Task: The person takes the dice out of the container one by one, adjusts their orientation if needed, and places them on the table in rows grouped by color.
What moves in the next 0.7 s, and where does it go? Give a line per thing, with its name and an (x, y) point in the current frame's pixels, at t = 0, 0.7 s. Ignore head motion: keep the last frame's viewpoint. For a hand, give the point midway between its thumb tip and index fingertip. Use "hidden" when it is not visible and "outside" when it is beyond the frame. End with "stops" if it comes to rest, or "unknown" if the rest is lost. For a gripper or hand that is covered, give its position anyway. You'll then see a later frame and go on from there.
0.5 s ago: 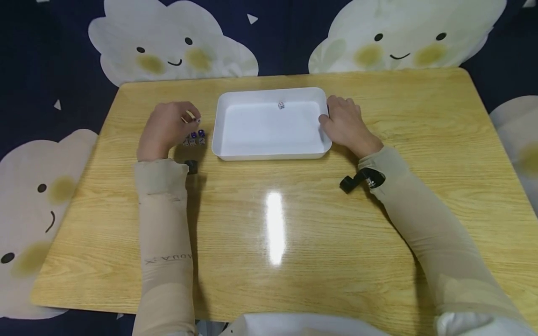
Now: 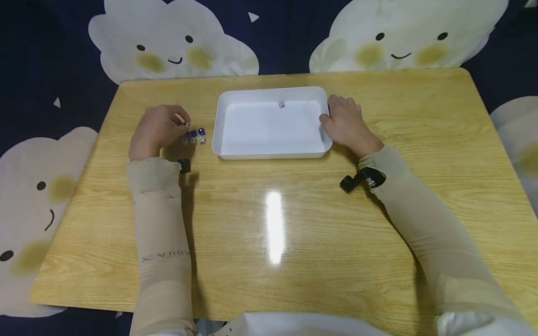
white die: (187, 124) (177, 131)
left hand: (192, 126) (180, 131)

